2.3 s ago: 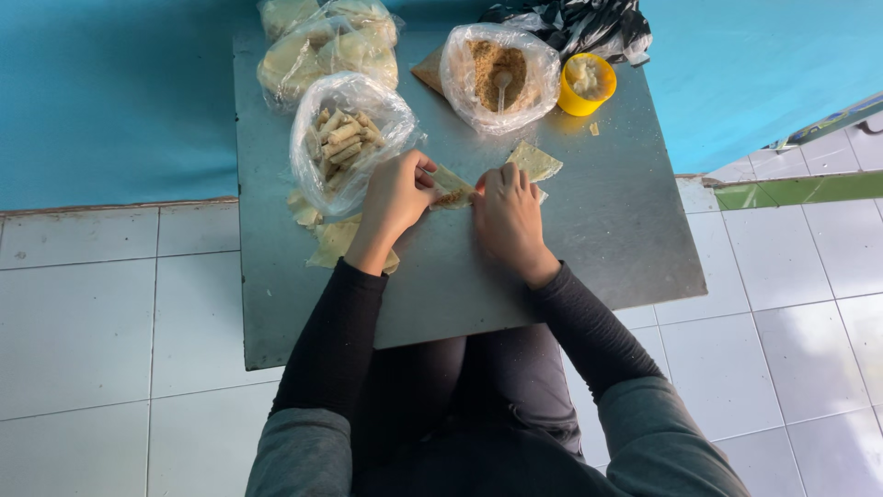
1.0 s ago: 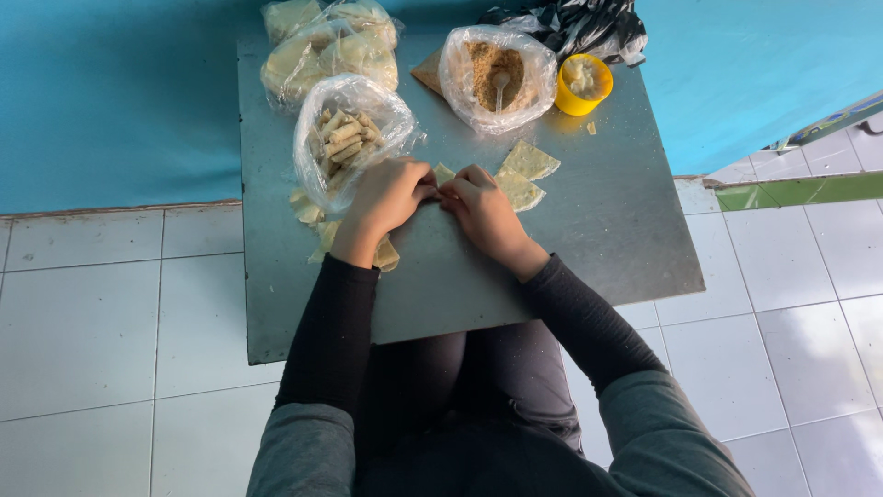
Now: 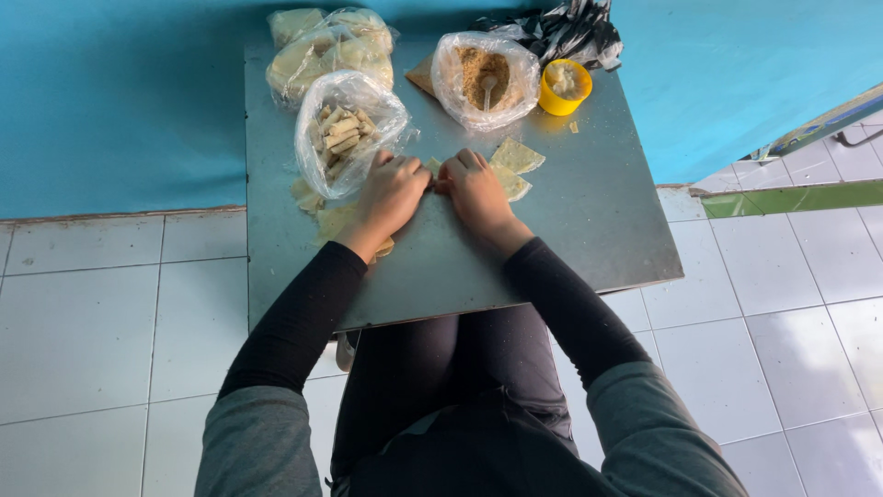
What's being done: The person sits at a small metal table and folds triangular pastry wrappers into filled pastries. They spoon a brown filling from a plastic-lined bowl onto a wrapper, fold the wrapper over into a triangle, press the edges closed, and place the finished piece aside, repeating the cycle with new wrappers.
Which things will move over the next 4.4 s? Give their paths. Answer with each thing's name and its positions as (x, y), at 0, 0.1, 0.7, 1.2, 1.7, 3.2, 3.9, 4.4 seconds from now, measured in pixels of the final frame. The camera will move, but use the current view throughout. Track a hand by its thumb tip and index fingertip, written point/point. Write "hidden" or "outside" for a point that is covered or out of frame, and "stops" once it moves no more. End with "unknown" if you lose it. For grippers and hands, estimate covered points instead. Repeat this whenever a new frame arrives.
small clear plastic spoon: (487, 91) (487, 91) (487, 91) (487, 91) (487, 91) (493, 98) (514, 100) (518, 103)
left hand: (422, 178)/(424, 181) (430, 178)/(422, 174) (425, 164)/(418, 161) (428, 174)/(422, 175) (443, 164)/(428, 152) (452, 195)/(439, 188) (456, 202)/(447, 182) (447, 194)/(437, 175)
right hand: (436, 184)/(442, 178) (441, 174)/(448, 170) (441, 173)/(447, 165) (444, 177)/(446, 171) (454, 140)/(462, 135) (493, 133)/(485, 103) (534, 83)/(526, 91) (572, 94)/(548, 102)

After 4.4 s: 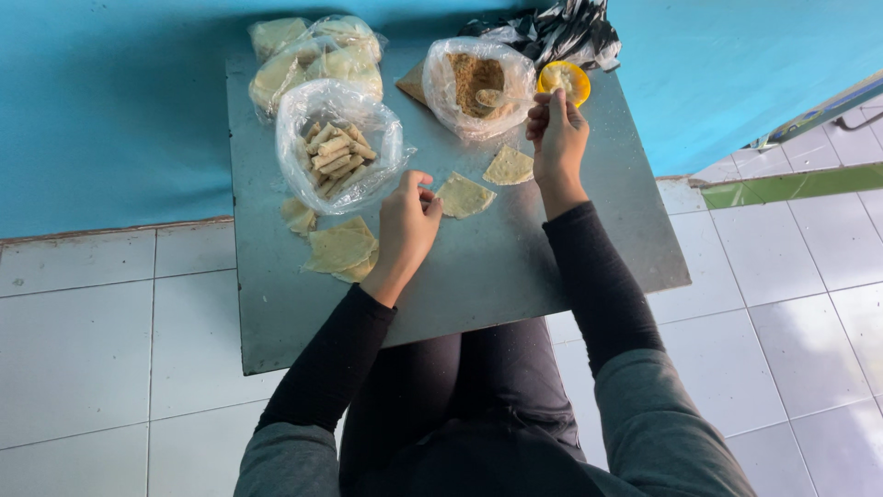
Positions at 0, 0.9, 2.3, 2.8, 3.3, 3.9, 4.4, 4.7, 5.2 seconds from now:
triangular pastry wrapper: (464, 196) (464, 196) (459, 202) (453, 203) (450, 204) (447, 191) (444, 188) (445, 185) (453, 171)
small clear plastic spoon: (505, 98) (477, 204) (468, 110) stops
left hand: (438, 198)/(426, 180) (437, 199)/(428, 185) (448, 209)/(446, 197) (445, 227)/(441, 209) (450, 196)/(442, 190) (444, 185)/(437, 181) (440, 184)/(432, 181) (437, 182)/(432, 178) (459, 167)/(445, 157)
right hand: (561, 86)/(537, 96) (519, 211)/(510, 210) (472, 210)/(479, 195) (461, 224)/(452, 208) (455, 199)/(462, 191) (449, 190)/(460, 177) (453, 185)/(458, 175) (456, 178)/(458, 171) (475, 164)/(482, 156)

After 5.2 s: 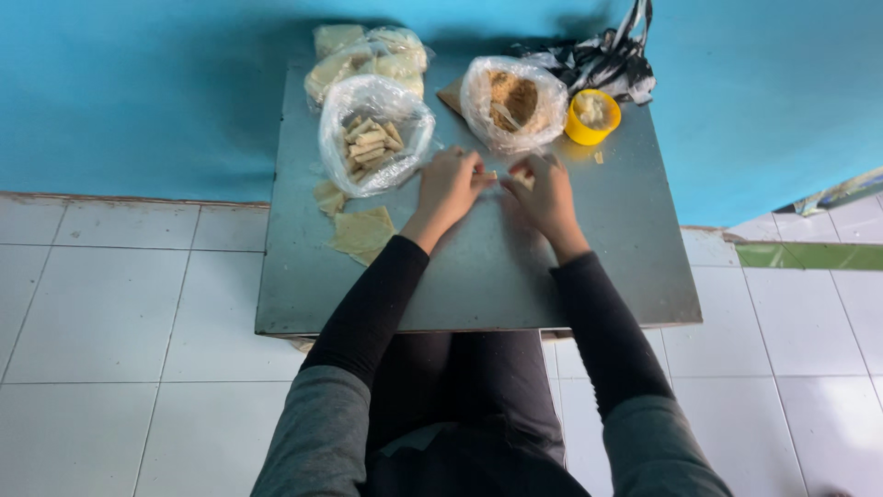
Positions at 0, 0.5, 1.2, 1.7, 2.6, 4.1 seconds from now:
triangular pastry wrapper: (524, 178) (504, 186) (478, 197) stops
small clear plastic spoon: (506, 116) (506, 116) (511, 113) (532, 101) (533, 118) (541, 169)
left hand: (491, 175)/(479, 165) (402, 102)/(389, 103) (460, 203)/(449, 189) (463, 193)/(450, 188) (458, 196)/(448, 181) (447, 188)/(450, 177)
right hand: (507, 177)/(515, 170) (514, 166)/(518, 164) (523, 134)/(525, 114) (549, 110)/(547, 107) (567, 114)/(553, 119) (566, 175)/(554, 171)

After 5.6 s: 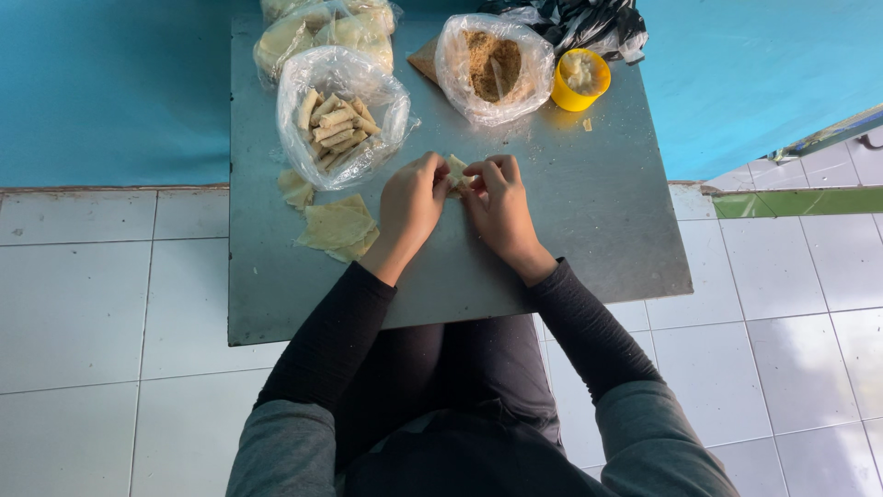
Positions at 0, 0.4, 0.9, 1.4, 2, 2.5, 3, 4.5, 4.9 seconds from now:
left hand: (447, 180)/(441, 171) (449, 179)/(442, 170) (449, 182)/(443, 174) (448, 181)/(443, 177) (449, 189)/(442, 183) (448, 163)/(444, 159) (445, 165)/(432, 160) (447, 137)/(431, 136) (311, 204)/(290, 199)
right hand: (467, 191)/(467, 171) (478, 188)/(487, 162) (484, 183)/(491, 177) (471, 182)/(478, 172) (459, 196)/(453, 180) (457, 166)/(461, 157) (449, 161)/(463, 156) (448, 145)/(456, 138) (396, 111)/(401, 104)

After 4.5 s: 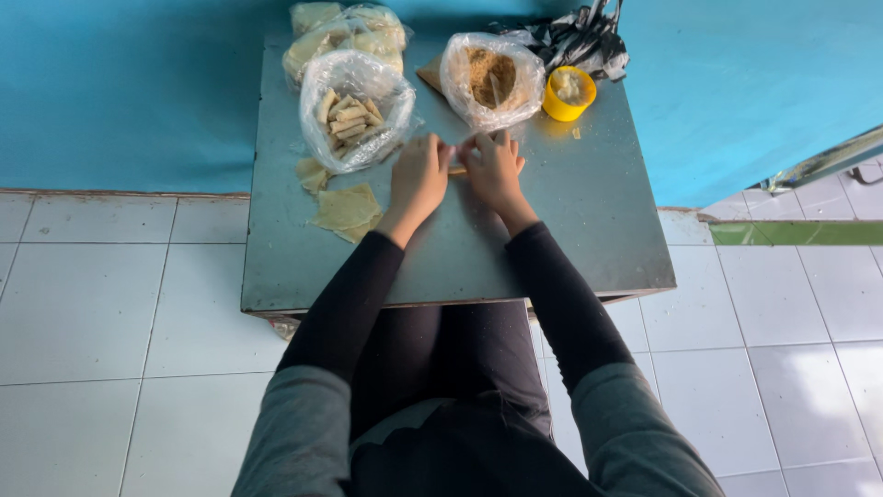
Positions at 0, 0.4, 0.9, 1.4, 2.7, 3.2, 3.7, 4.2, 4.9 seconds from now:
stack of pastry wrappers: (349, 213) (349, 213) (349, 213) (355, 221) (497, 292) (504, 256) (466, 163) (472, 161) (485, 164)
torn pastry wrapper: hidden (356, 204) (368, 205) (315, 173) (333, 198) stops
triangular pastry wrapper: hidden hidden hidden hidden hidden (522, 228) (515, 166) (519, 165) (522, 155)
left hand: (456, 144)/(442, 142) (333, 197)/(314, 191) (365, 214)/(352, 204) (307, 168)/(303, 170) (438, 236)/(501, 254) (494, 238)/(500, 237) (451, 170)/(464, 167) (456, 174)/(469, 174) (487, 200)/(495, 184)
right hand: (456, 154)/(464, 148) (411, 119)/(416, 114) (387, 223)/(376, 183) (365, 210)/(373, 194) (490, 302)/(492, 270) (533, 224)/(524, 223) (518, 191)/(510, 178) (522, 191)/(511, 174) (500, 194)/(497, 183)

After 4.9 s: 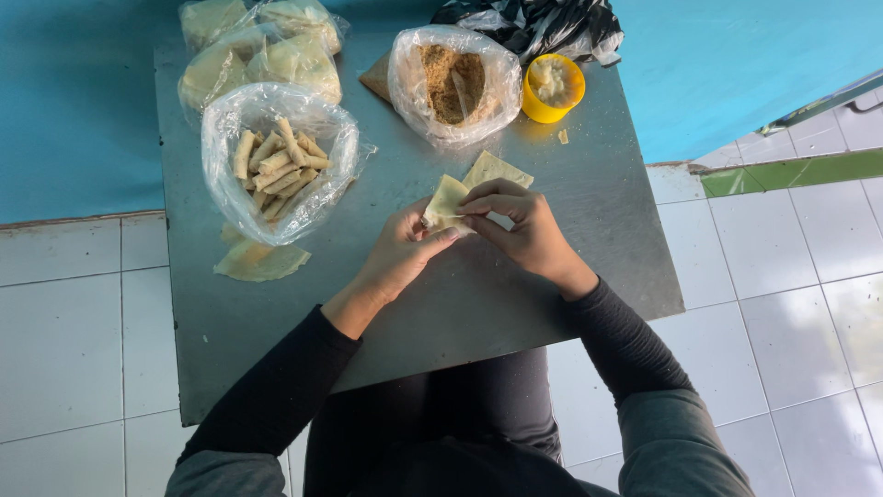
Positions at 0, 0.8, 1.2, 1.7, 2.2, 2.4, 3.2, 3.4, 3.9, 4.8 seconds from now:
triangular pastry wrapper: (451, 203) (521, 144) (489, 174) (489, 174) (499, 176) (499, 176) hidden hidden hidden hidden
triangular pastry wrapper: hidden hidden hidden hidden (458, 201) (461, 199) (491, 177) stops
triangular pastry wrapper: hidden hidden hidden hidden hidden hidden hidden hidden (459, 204) (504, 177)
left hand: (457, 230)/(464, 206) (419, 200)/(437, 201) (417, 196)/(437, 197) (418, 199)/(445, 200) (435, 207)/(467, 207) (460, 225)/(468, 211) (421, 202)/(438, 203) (422, 203)/(438, 201) (446, 229)/(469, 198) (441, 209)/(454, 201)
right hand: (471, 222)/(467, 209) (524, 171)/(517, 158) (498, 200)/(488, 189) (490, 205)/(485, 182) (466, 230)/(465, 214) (474, 213)/(473, 204) (508, 208)/(497, 194) (505, 209)/(494, 198) (466, 244)/(467, 217) (525, 176)/(518, 169)

